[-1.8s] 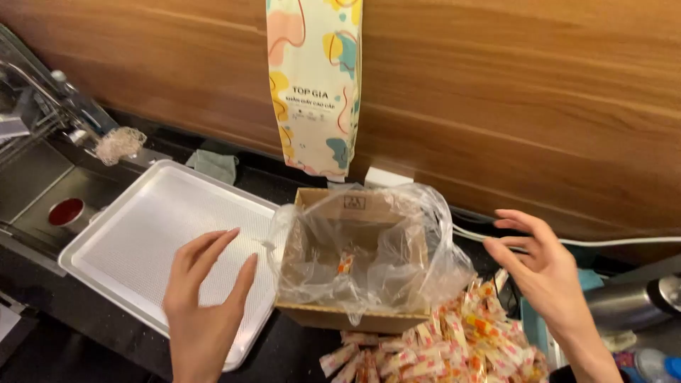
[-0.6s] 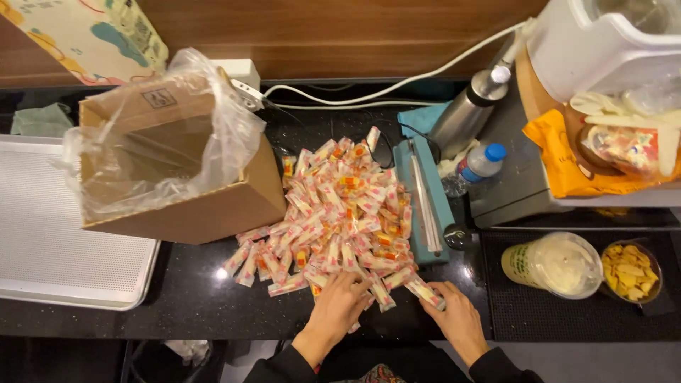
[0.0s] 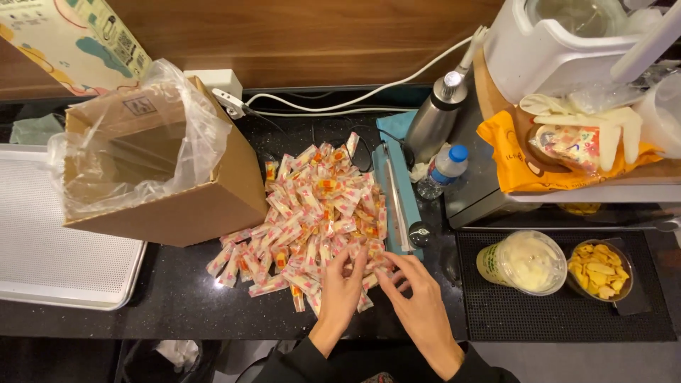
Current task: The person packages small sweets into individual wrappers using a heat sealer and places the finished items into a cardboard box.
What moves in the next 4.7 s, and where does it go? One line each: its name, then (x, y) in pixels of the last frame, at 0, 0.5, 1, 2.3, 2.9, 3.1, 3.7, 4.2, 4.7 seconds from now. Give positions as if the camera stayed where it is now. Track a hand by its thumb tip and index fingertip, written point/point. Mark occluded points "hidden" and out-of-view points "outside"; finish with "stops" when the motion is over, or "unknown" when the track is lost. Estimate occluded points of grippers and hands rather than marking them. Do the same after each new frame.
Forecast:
white sweet in pink-patterned wrapper: (375, 264) (349, 246) (376, 176) (369, 165) stops
wrapped sweet with orange sachet: hidden hidden (301, 258) (370, 223) (387, 200) stops
left hand: (367, 253)/(358, 278) (355, 256)/(354, 238) (303, 261)/(302, 254) (379, 224)/(383, 222) (387, 196)/(375, 173) (391, 198)/(377, 173) (396, 198)/(379, 172) (395, 196)/(392, 187) (394, 196)/(379, 171)
right hand: (376, 275)/(377, 252) (355, 246)/(350, 245) (331, 219)/(350, 186) (384, 213)/(385, 209) (406, 225)/(415, 201) (408, 232)/(411, 203) (407, 235)/(410, 206) stops

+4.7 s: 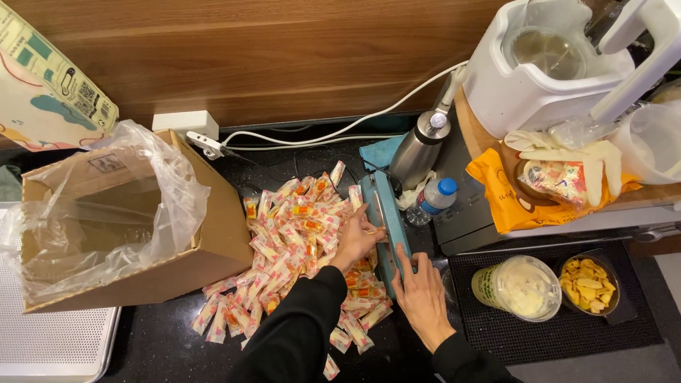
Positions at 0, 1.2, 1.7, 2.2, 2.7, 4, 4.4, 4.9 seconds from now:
wrapped sweet with orange sachet: (377, 234) (371, 235) (368, 231) (279, 220) (134, 259) (36, 257) (28, 263) (35, 252)
left hand: (385, 230)/(366, 203) (374, 237)/(367, 215) (367, 235)/(357, 210) (278, 230)/(257, 192) (143, 273)/(131, 233) (59, 268)/(25, 240) (48, 271)/(12, 244) (51, 269)/(19, 247)
right hand: (400, 272)/(399, 245) (399, 271)/(398, 246) (398, 267)/(403, 238) (306, 213)/(297, 197) (157, 245)/(155, 226) (67, 225)/(38, 215) (46, 232)/(45, 216) (49, 224)/(45, 214)

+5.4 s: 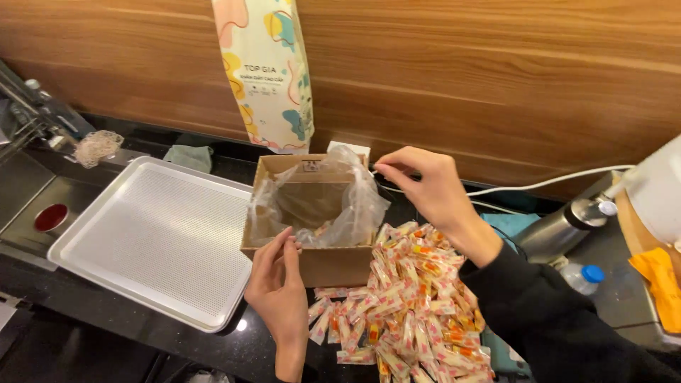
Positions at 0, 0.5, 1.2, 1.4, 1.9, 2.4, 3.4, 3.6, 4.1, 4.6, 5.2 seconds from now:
teal heat sealer: (504, 351) (504, 351) (504, 351) (504, 351) (504, 351) (504, 351) (504, 351) (504, 351) (504, 351) (545, 297) (536, 294)
wrapped sweet with orange sachet: hidden (454, 318) (492, 322) (519, 331) (548, 334) (531, 342) (510, 311) (508, 309) (506, 301) (490, 299) (486, 299)
left hand: (292, 246)/(291, 229) (463, 329)/(468, 318) (508, 337)/(492, 315) (539, 346)/(528, 324) (566, 340)/(565, 336) (557, 352)/(555, 349) (522, 317)/(515, 310) (524, 312)/(514, 303) (512, 303)/(500, 282) (499, 301)/(479, 273) (500, 301)/(477, 270)
right hand: (378, 170)/(377, 169) (538, 305)/(531, 297) (532, 335)/(522, 318) (535, 333)/(524, 324) (555, 331)/(546, 328) (543, 333)/(539, 338) (527, 305)/(521, 304) (528, 307)/(523, 300) (531, 303)/(530, 294) (522, 334)/(528, 307) (517, 338)/(525, 308)

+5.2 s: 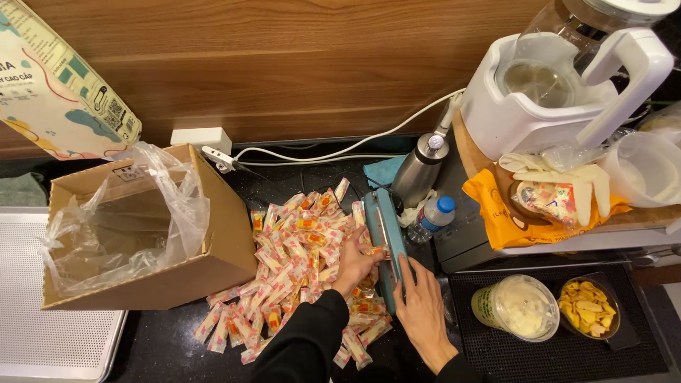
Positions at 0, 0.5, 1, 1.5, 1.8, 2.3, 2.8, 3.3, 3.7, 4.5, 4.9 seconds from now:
wrapped sweet with orange sachet: (375, 252) (374, 252) (375, 251) (375, 251) (374, 252) (374, 252) (373, 250) (363, 216) (340, 201) (155, 203) (163, 241)
left hand: (385, 251)/(364, 225) (386, 251)/(366, 225) (385, 250)/(367, 225) (377, 249)/(363, 227) (371, 250)/(360, 229) (374, 252)/(363, 229) (373, 252)/(364, 230) (347, 241)/(332, 206) (317, 247)/(289, 202) (106, 337)/(97, 311) (262, 312)/(262, 296)
right hand: (399, 284)/(400, 255) (398, 285)/(400, 256) (398, 284)/(399, 257) (396, 284)/(398, 258) (397, 285)/(398, 259) (397, 285)/(397, 260) (396, 287)/(397, 259) (384, 237)/(382, 210) (354, 225)/(353, 207) (74, 223)/(66, 210) (269, 247)/(271, 240)

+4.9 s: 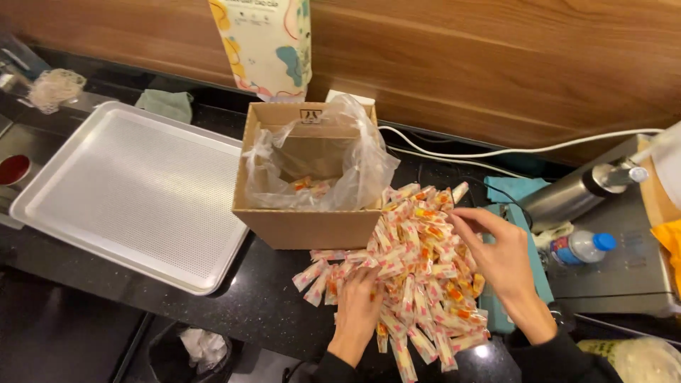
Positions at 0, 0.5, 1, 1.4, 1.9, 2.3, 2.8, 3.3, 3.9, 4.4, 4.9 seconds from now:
yellow wrapped sweet with orange sachet: (367, 268) (394, 246) (552, 303) (555, 292) (548, 282) (560, 295) (559, 308) (544, 301) (542, 279) (560, 289) (571, 290)
left hand: (380, 282)/(380, 268) (403, 258)/(372, 242) (576, 326)/(533, 277) (568, 298)/(560, 275) (557, 277)/(561, 261) (575, 287)/(569, 268) (573, 294)/(574, 298) (555, 301)/(561, 301) (542, 278)/(508, 244) (574, 310)/(574, 311) (590, 311)/(591, 314)
right hand: (452, 223)/(449, 217) (523, 302)/(509, 291) (564, 299)/(544, 285) (571, 286)/(550, 277) (559, 274)/(549, 265) (574, 273)/(565, 273) (565, 286)/(561, 290) (546, 286)/(546, 292) (579, 285)/(564, 279) (582, 279)/(568, 269) (589, 271)/(571, 278)

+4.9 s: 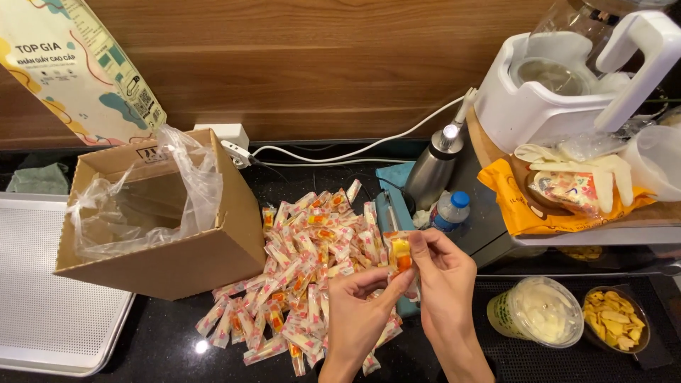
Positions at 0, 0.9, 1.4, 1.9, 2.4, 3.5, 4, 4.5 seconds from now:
yellow wrapped sweet with orange sachet: (401, 256) (359, 250) (367, 243) (376, 243) (382, 241) (387, 247) stops
left hand: (413, 272)/(418, 275) (375, 259)/(376, 248) (375, 245)/(374, 250) (378, 243)/(380, 241) (384, 238)/(372, 255) (396, 242)/(380, 230) (389, 239)/(380, 229) (386, 239)/(382, 232)
right hand: (413, 233)/(406, 245) (383, 258)/(384, 252) (391, 229)/(389, 219) (398, 233)/(398, 229) (408, 270)/(415, 245) (412, 279)/(410, 253) stops

